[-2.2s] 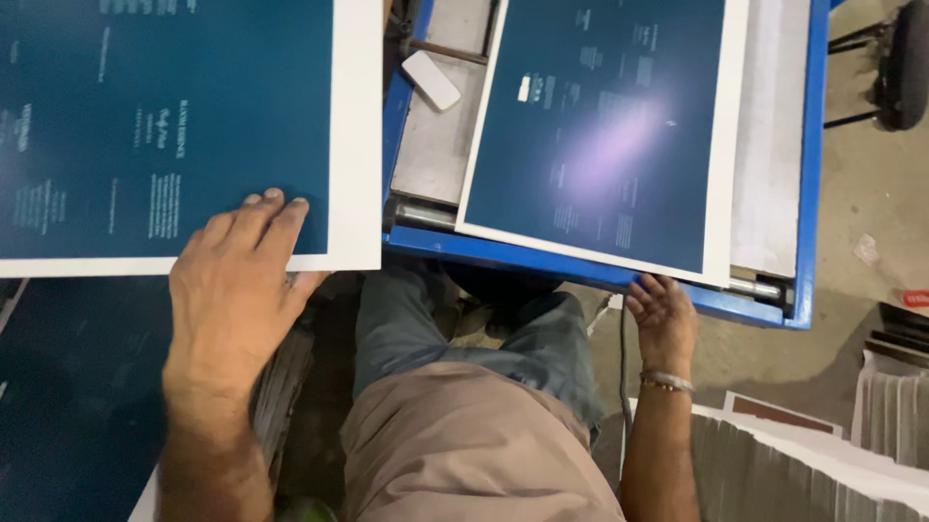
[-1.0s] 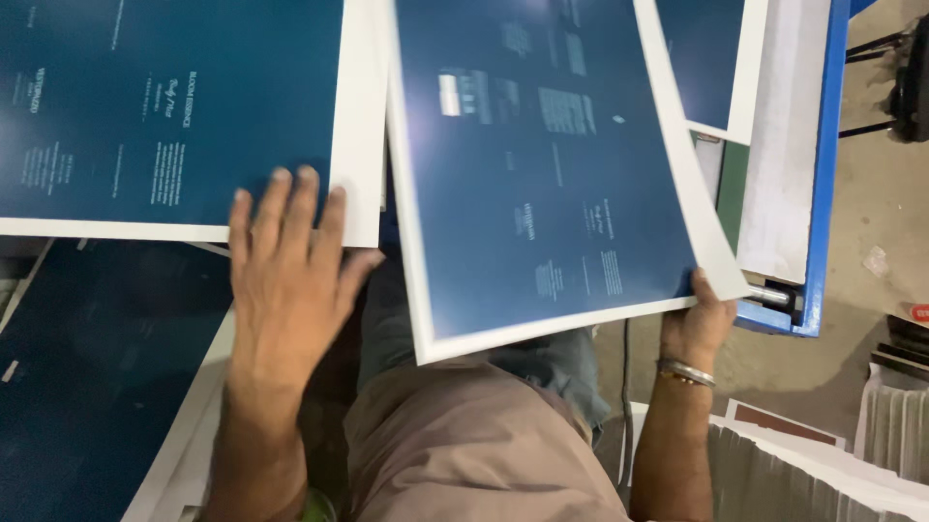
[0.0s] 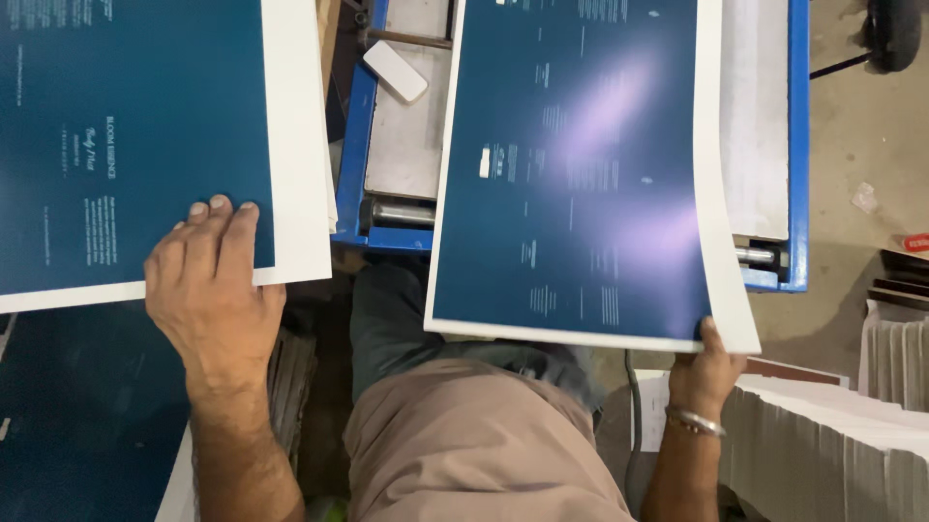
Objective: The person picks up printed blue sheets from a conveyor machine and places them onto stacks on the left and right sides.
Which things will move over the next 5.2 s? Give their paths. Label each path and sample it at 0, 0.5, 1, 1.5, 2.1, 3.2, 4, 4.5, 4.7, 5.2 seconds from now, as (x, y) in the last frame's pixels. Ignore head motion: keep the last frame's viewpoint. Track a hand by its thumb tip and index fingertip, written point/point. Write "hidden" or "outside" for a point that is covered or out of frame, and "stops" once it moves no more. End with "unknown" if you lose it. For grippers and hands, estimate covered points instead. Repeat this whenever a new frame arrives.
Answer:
blue printed sheet with white border: (581, 162) (596, 122) (596, 71) (596, 71) (596, 71) hidden hidden hidden hidden hidden
blue printed sheet with white border: (152, 138) (152, 139) (150, 137) (242, 162) (537, 142) (581, 126) (677, 43) (677, 43) (677, 43) hidden
blue printed sheet with white border: hidden hidden hidden hidden (129, 122) (145, 142) (169, 150) (451, 157) (545, 136) (573, 155)
blue printed sheet with white border: hidden hidden hidden hidden hidden hidden hidden (110, 119) (110, 119) (144, 125)
left hand: (270, 234)/(246, 218) (274, 265)/(264, 223) (273, 255)/(256, 218) (471, 301)/(466, 242) (302, 236)/(252, 186) (251, 244)/(245, 218) (354, 264)/(349, 215) (379, 285)/(330, 216) (301, 233)/(243, 180) (279, 233)/(260, 206)
right hand: (707, 319)/(719, 304) (690, 266)/(675, 258) (623, 281)/(608, 272) (506, 288)/(487, 254) (701, 255)/(717, 232) (707, 267)/(715, 253) (541, 288)/(513, 260) (647, 252)/(662, 225) (691, 265)/(707, 248) (693, 319)/(705, 307)

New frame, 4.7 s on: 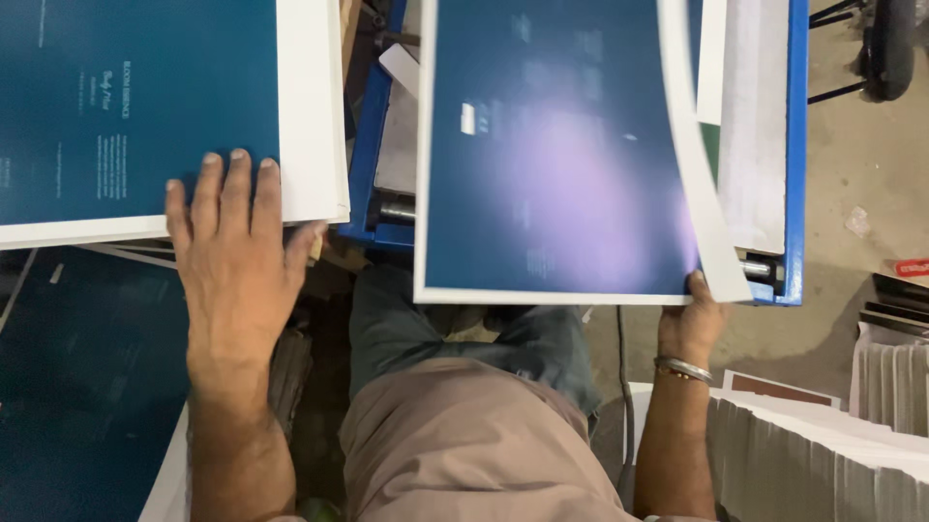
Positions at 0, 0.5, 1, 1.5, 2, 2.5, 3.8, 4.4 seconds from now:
blue printed sheet with white border: (563, 142) (591, 160) (599, 175) (592, 130) (618, 78) (618, 78) hidden hidden
blue printed sheet with white border: (157, 109) (181, 117) (182, 116) (162, 119) (168, 103) (184, 113) (589, 179) (593, 115)
blue printed sheet with white border: hidden hidden hidden hidden hidden hidden (171, 94) (147, 78)
left hand: (322, 229)/(269, 175) (300, 228)/(284, 201) (296, 221)/(280, 202) (303, 218)/(289, 198) (301, 244)/(267, 172) (342, 224)/(334, 179) (289, 203)/(276, 179) (311, 182)/(293, 157)
right hand: (696, 274)/(712, 258) (696, 328)/(708, 316) (703, 345)/(716, 331) (671, 273)/(655, 267) (627, 298)/(611, 290) (581, 279)/(560, 261) (715, 343)/(725, 328) (620, 274)/(605, 266)

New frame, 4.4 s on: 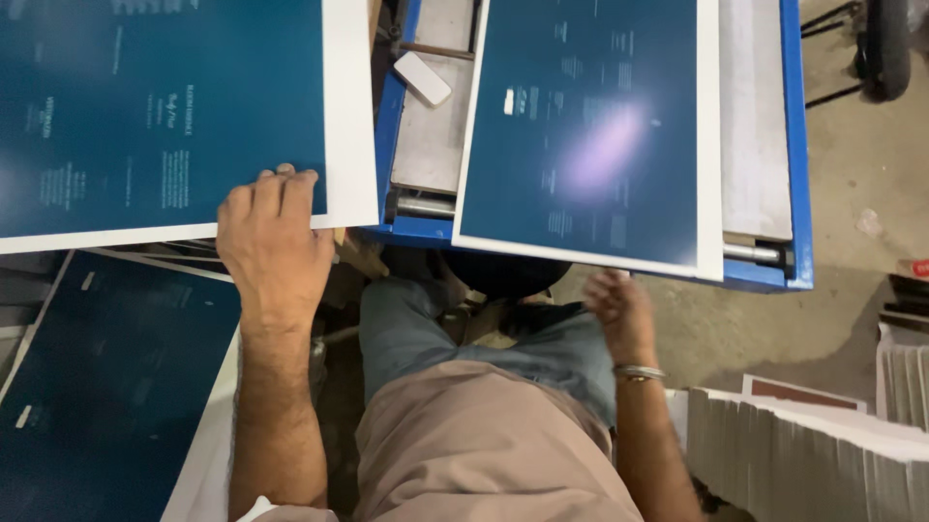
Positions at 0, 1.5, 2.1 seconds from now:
blue printed sheet with white border: (174, 113) (307, 115) (604, 153)
left hand: (322, 200)/(305, 177) (476, 254)/(477, 216) (346, 198)/(296, 144)
right hand: (623, 276)/(608, 268) (539, 276)/(516, 252) (718, 290)/(731, 280)

